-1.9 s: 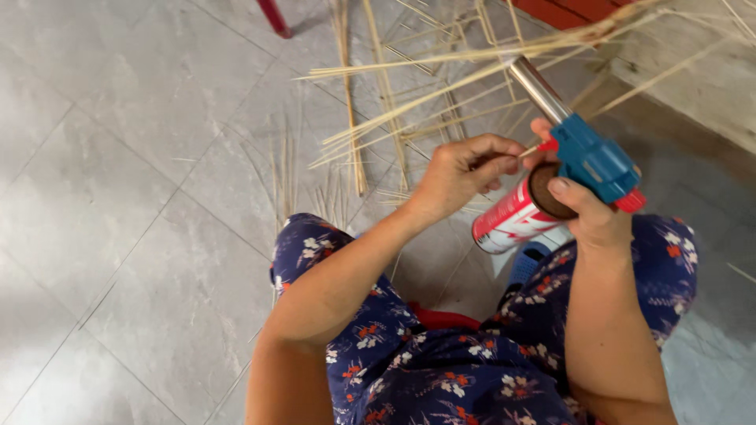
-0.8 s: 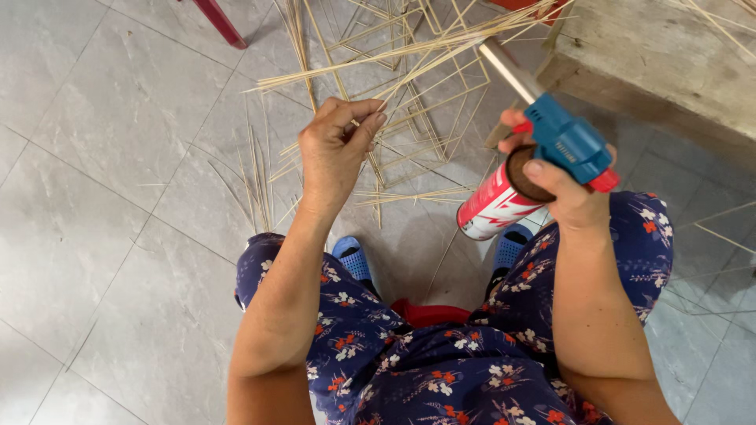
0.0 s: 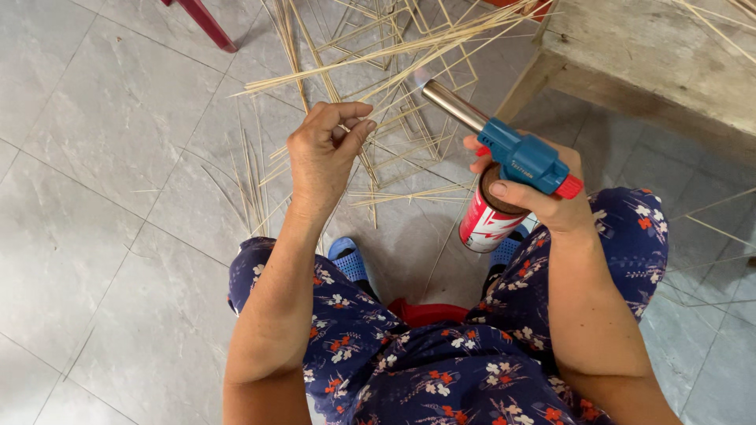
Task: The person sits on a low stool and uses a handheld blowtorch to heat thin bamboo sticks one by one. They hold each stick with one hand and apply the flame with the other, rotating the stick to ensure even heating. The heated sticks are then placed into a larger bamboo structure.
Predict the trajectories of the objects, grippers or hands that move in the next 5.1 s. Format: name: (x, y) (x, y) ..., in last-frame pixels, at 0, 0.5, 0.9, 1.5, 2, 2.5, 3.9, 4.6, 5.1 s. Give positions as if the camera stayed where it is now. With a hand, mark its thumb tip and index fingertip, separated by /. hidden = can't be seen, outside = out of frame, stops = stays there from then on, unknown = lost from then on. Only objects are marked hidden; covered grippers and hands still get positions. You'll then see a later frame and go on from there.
blue blowtorch with red gas canister: (508, 177) (556, 151) (500, 178) (496, 176) (554, 145) (552, 154) (506, 173) (585, 145) (514, 173)
few thin bamboo sticks: (376, 111) (376, 111) (363, 99) (372, 110) (352, 92) (383, 97) (324, 89) (334, 81) (326, 86)
left hand: (373, 123)/(366, 109) (371, 119)/(365, 113) (355, 107)/(355, 101) (369, 117)/(367, 109) (351, 102)/(345, 97) (393, 103)/(384, 93) (342, 125)/(343, 122) (340, 139)/(342, 133) (339, 132)/(341, 127)
right hand: (501, 188)/(490, 146) (552, 148)/(557, 98) (489, 187)/(482, 140) (488, 180)/(483, 136) (556, 137)/(569, 91) (550, 145)/(563, 99) (495, 176)/(494, 133) (586, 135)/(602, 85) (505, 177)/(504, 132)

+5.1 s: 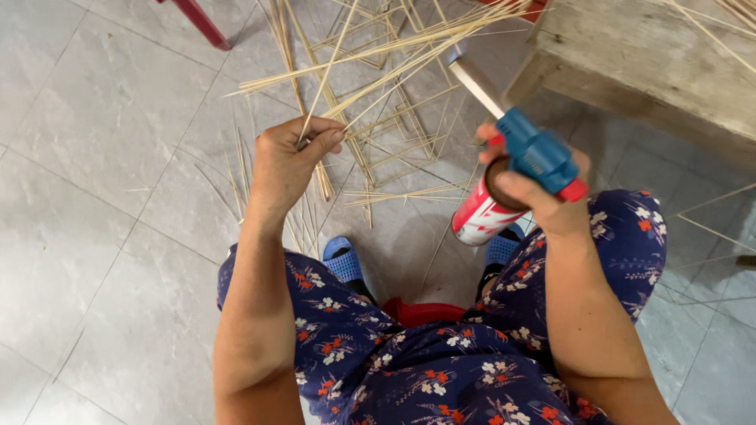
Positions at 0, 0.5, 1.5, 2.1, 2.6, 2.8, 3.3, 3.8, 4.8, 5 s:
blue blowtorch with red gas canister: (514, 174) (497, 177) (583, 148) (493, 183) (478, 188) (514, 165) (493, 175) (477, 183) (518, 171) (487, 195)
few thin bamboo sticks: (324, 85) (325, 94) (340, 92) (326, 94) (330, 98) (325, 97) (405, 92) (421, 138) (377, 143) (367, 141)
left hand: (338, 132)/(339, 127) (339, 131)/(340, 128) (339, 141)/(341, 136) (339, 128)/(342, 126) (350, 122)/(350, 120) (346, 120)/(348, 119) (406, 134)/(411, 128) (414, 138)/(427, 136) (379, 157)/(389, 150) (368, 151)/(379, 144)
right hand: (505, 178)/(504, 132) (485, 183)/(483, 138) (583, 140)/(601, 92) (480, 192)/(475, 148) (469, 196)/(460, 157) (509, 165)/(512, 117) (498, 165)/(481, 131) (469, 179)/(465, 137) (508, 171)/(513, 120) (471, 199)/(466, 158)

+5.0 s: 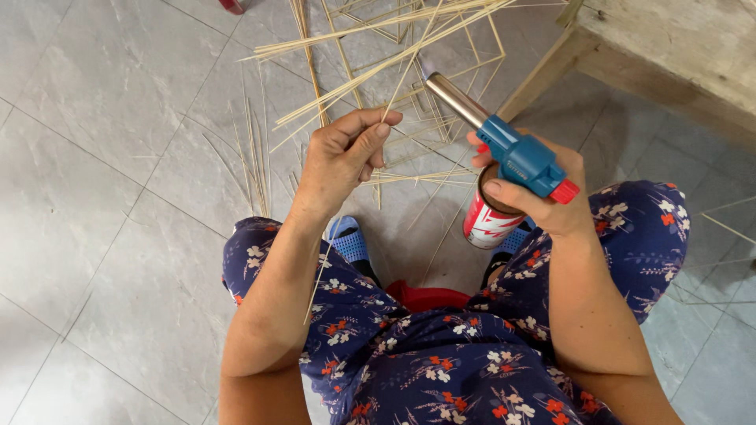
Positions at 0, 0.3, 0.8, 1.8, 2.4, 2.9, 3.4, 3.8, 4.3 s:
blue blowtorch with red gas canister: (508, 179) (541, 157) (527, 167) (575, 151) (634, 168) (637, 168) (637, 167) (642, 173) (646, 161)
few thin bamboo sticks: (385, 116) (391, 123) (393, 122) (398, 129) (470, 161) (435, 188) (444, 193) (454, 205) (464, 193)
left hand: (386, 127)/(397, 120) (389, 133)/(401, 125) (389, 136)/(402, 128) (400, 141)/(406, 129) (468, 165)/(466, 165) (442, 195)/(434, 184) (452, 192)/(446, 191) (453, 214)/(449, 209) (463, 203)/(457, 198)
right hand: (491, 183)/(489, 139) (530, 151)/(537, 107) (517, 166)/(518, 122) (577, 139)/(587, 99) (676, 162)/(670, 144) (672, 168)/(678, 129) (665, 174)/(681, 132) (678, 174)/(690, 137) (680, 160)/(694, 123)

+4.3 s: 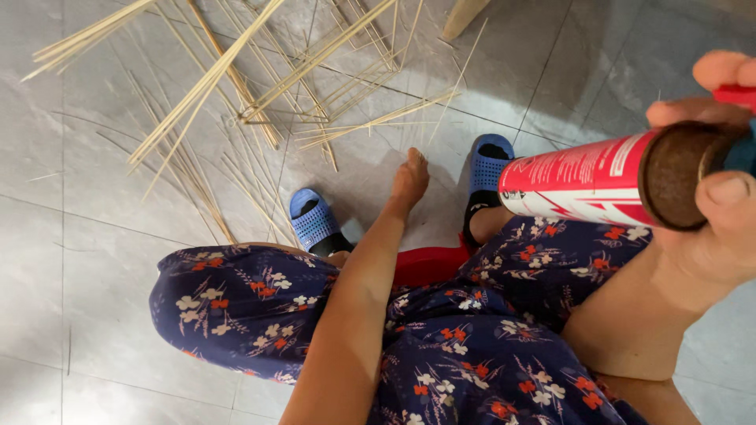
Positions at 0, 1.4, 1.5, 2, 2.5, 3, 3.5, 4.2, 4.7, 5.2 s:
blue blowtorch with red gas canister: (656, 177) (530, 343) (505, 343) (537, 305) (619, 271) (595, 274) (490, 314) (509, 315) (601, 257) (521, 309)
few thin bamboo sticks: (425, 148) (231, 215) (231, 201) (245, 196) (254, 173) (257, 178) (229, 209) (236, 215) (247, 213) (270, 206)
left hand: (427, 160)/(418, 155) (263, 237)/(276, 215) (258, 226)/(272, 209) (270, 241)/(282, 225) (273, 245)/(287, 229) (281, 238)/(286, 221) (254, 242)/(267, 220) (265, 248)/(276, 213) (276, 254)/(291, 229) (300, 244)/(323, 220)
right hand: (712, 187)/(735, 107) (516, 355)/(518, 282) (486, 351)/(478, 289) (522, 306)/(528, 236) (605, 270)/(633, 188) (580, 270)/(598, 201) (467, 325)/(456, 261) (493, 320)/(488, 249) (607, 258)/(650, 157) (511, 328)/(504, 245)

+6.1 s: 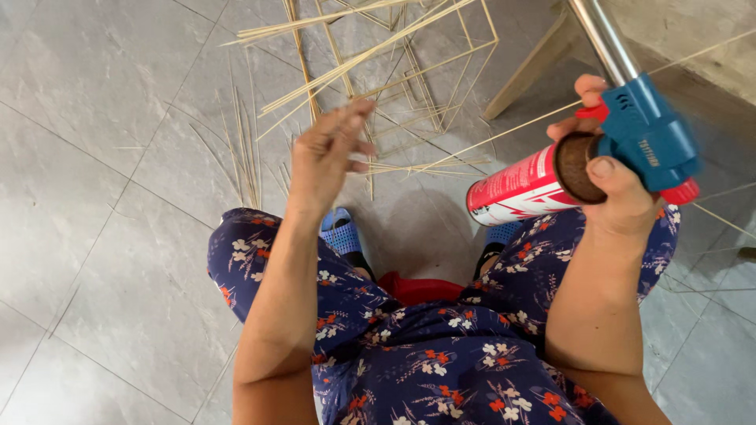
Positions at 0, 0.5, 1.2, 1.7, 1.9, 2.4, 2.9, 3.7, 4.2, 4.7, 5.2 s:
blue blowtorch with red gas canister: (591, 159) (520, 171) (479, 204) (543, 175) (549, 161) (528, 162) (591, 145) (615, 141) (575, 146) (576, 143) (578, 140)
few thin bamboo sticks: (532, 122) (350, 60) (479, 1) (289, 21) (315, 32) (351, 66) (370, 66) (378, 79) (304, 141) (230, 203) (230, 203)
left hand: (359, 120)/(370, 105) (378, 83)/(392, 71) (501, 18)/(495, 102) (291, 28)/outside (330, 48)/(357, 36) (368, 96)/(385, 95) (374, 122)/(390, 122) (373, 136)/(388, 136) (164, 92)/(201, 108) (196, 212)/(205, 206) (275, 213)/(248, 204)
right hand: (598, 165)/(598, 103) (500, 179)/(506, 130) (454, 216)/(450, 169) (536, 177)/(561, 95) (546, 162)/(562, 108) (513, 174)/(519, 119) (580, 144)/(595, 81) (606, 143)/(628, 82) (581, 146)/(583, 89) unknown

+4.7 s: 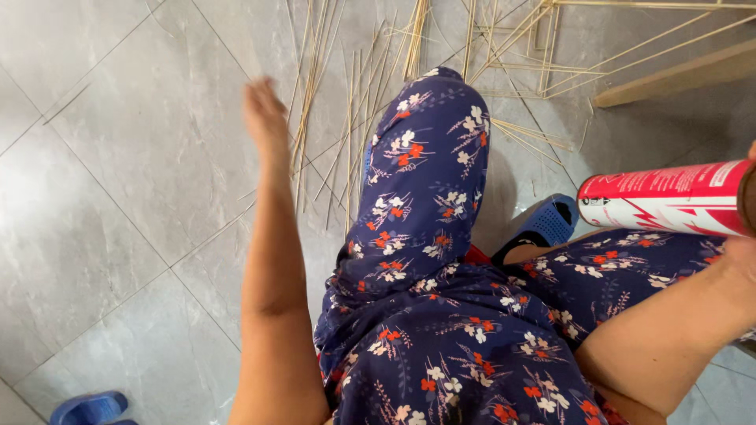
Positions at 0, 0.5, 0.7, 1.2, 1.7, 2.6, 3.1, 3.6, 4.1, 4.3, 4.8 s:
left hand: (259, 78)/(268, 76) (334, 118)/(311, 96) (326, 7)/outside outside outside outside outside outside outside outside outside

